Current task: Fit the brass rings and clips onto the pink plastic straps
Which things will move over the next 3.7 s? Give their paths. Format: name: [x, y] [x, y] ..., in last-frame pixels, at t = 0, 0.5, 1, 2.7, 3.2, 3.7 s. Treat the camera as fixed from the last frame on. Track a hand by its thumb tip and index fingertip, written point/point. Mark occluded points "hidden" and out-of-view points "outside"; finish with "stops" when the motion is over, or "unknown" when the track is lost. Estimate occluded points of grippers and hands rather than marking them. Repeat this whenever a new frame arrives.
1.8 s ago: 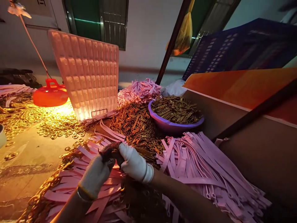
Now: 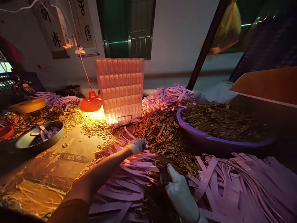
bunch of brass clips: [162, 170] [144, 164] [143, 172] hidden hidden hidden
bunch of brass clips: hidden hidden hidden hidden [181, 136] [143, 168]
left hand: [148, 147]/[145, 145] [142, 160]/[135, 167] [141, 175]/[143, 178] [138, 140]/[147, 147] unknown
right hand: [165, 176]/[159, 163] [151, 172]/[146, 168] [149, 175]/[147, 172] [202, 124]/[200, 127] [181, 136]/[174, 134] [147, 173]/[144, 170]

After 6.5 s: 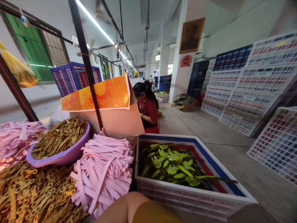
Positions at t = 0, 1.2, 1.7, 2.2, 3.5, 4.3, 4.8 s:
bunch of brass clips: hidden hidden hidden [60, 129] outside outside outside

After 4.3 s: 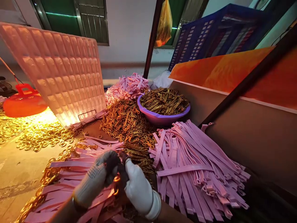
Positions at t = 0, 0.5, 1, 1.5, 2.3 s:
bunch of brass clips: [120, 168] [123, 165] [115, 164] [106, 162] [116, 167]
left hand: [117, 155]/[118, 162] [119, 142]/[119, 142] [109, 139]/[111, 145] [106, 171]/[109, 161] [101, 161]/[103, 164]

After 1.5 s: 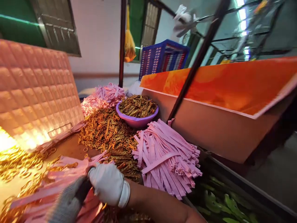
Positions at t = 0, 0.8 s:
bunch of brass clips: [90, 175] [102, 177]
left hand: [91, 186]/[93, 174] [84, 175]/[87, 178]
right hand: [94, 179]/[92, 175] [109, 169]/[108, 168]

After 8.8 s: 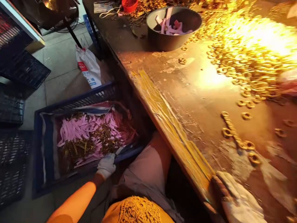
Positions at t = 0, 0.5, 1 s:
blue plastic crate with liner: [88, 139] [145, 220] [145, 220]
batch of pink straps with brass fittings: [90, 136] [141, 221] [141, 221]
right hand: [201, 197]/[212, 174] outside/[216, 191] outside

